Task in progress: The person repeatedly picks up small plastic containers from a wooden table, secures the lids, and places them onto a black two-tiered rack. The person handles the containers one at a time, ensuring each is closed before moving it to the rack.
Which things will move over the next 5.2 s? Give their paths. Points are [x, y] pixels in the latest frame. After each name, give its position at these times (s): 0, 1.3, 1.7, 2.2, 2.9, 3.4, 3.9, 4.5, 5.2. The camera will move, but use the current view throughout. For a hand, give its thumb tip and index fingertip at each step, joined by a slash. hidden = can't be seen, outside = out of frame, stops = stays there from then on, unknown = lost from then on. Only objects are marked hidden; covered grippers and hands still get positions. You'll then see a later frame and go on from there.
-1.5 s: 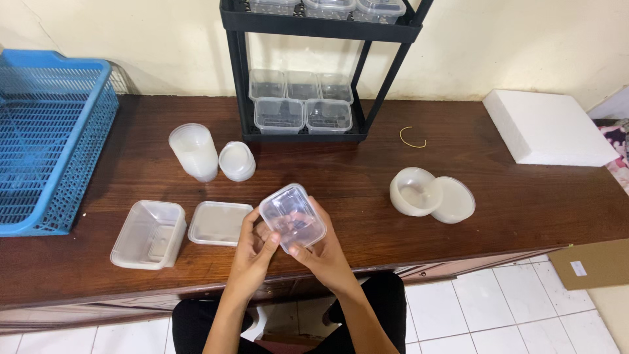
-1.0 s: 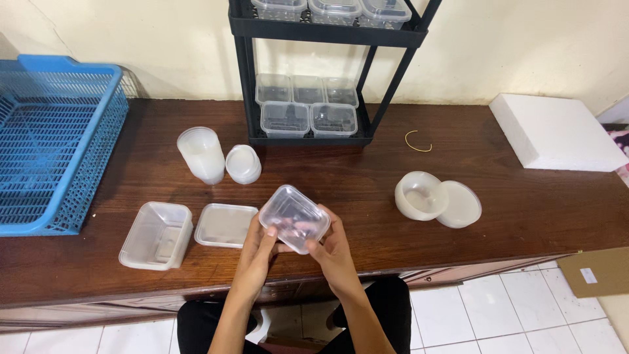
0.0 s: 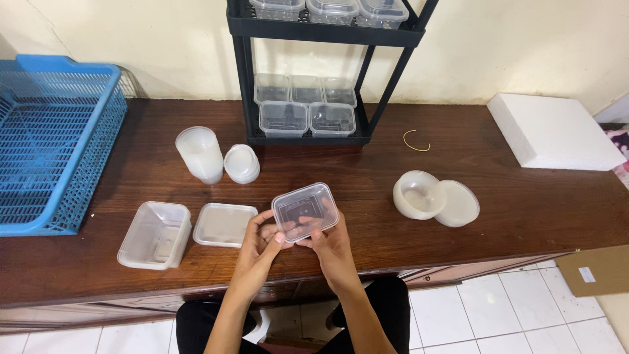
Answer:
clear rectangular lidded container: [305, 212] [301, 227] [307, 229] [301, 247] [314, 218] [317, 217] [317, 215] [319, 186] [298, 77]
left hand: [283, 233]/[278, 212] [285, 234]/[271, 207] [287, 236]/[280, 218] [276, 224]/[289, 226] [310, 233]/[301, 199] [312, 231]/[295, 194] [307, 230]/[287, 197] [309, 206]/[285, 177] [287, 101]/[274, 88]
right hand: [315, 228]/[320, 201] [328, 223]/[308, 211] [342, 222]/[321, 213] [329, 224]/[311, 227] [330, 219]/[328, 197] [338, 225]/[341, 191] [331, 235]/[345, 193] [328, 213]/[348, 175] [293, 111]/[319, 86]

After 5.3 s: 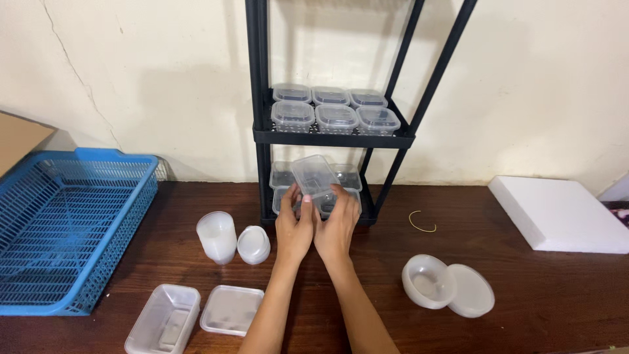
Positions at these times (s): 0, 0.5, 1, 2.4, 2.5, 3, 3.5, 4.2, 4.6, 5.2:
clear rectangular lidded container: [314, 176] [298, 170] [291, 171] stops
clear rectangular plastic container: [163, 320] [163, 320] [163, 320] [163, 320] [163, 320] [166, 333] [162, 323] [320, 345] stops
clear rectangular plastic lid: [234, 310] [234, 310] [234, 310] [234, 310] [234, 310] [228, 321] [232, 315] [369, 342] [371, 349] [351, 344]
left hand: [308, 196]/[296, 183] [302, 185]/[280, 170] [299, 181]/[270, 172] outside outside outside/[94, 351] outside/[78, 345] outside/[292, 314] outside/[295, 314] outside/[295, 318]
right hand: [310, 204]/[333, 183] [296, 184]/[311, 169] [297, 185]/[298, 171] [205, 350]/[206, 322] outside/[194, 328] outside/[209, 311] outside/[212, 303] outside/[368, 322] outside/[386, 324] outside/[351, 315]

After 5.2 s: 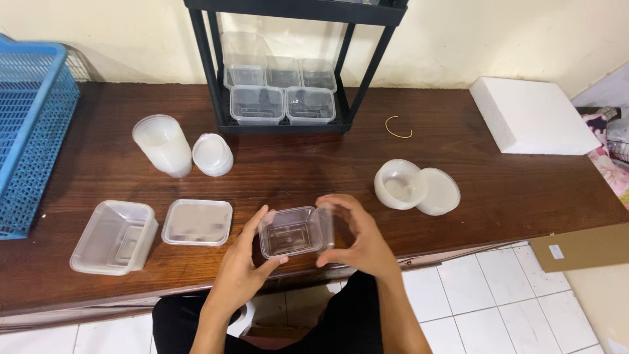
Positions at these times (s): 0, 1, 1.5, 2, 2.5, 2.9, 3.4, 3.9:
clear rectangular plastic lid: [322, 227] [281, 235] [282, 230] [282, 235] [287, 242] [286, 243] [285, 245] [294, 234]
left hand: [287, 261]/[265, 205] [277, 264]/[260, 202] [279, 258]/[265, 206] [271, 236]/[253, 195] [271, 217]/[276, 212] [272, 218]/[277, 216] [273, 219]/[275, 221] [264, 221]/[270, 204]
right hand: [317, 267]/[323, 197] [260, 282]/[263, 213] [309, 214]/[322, 181] [314, 212]/[292, 211] [303, 221]/[293, 218] [302, 222]/[293, 222] [293, 225]/[290, 223] [310, 212]/[302, 214]

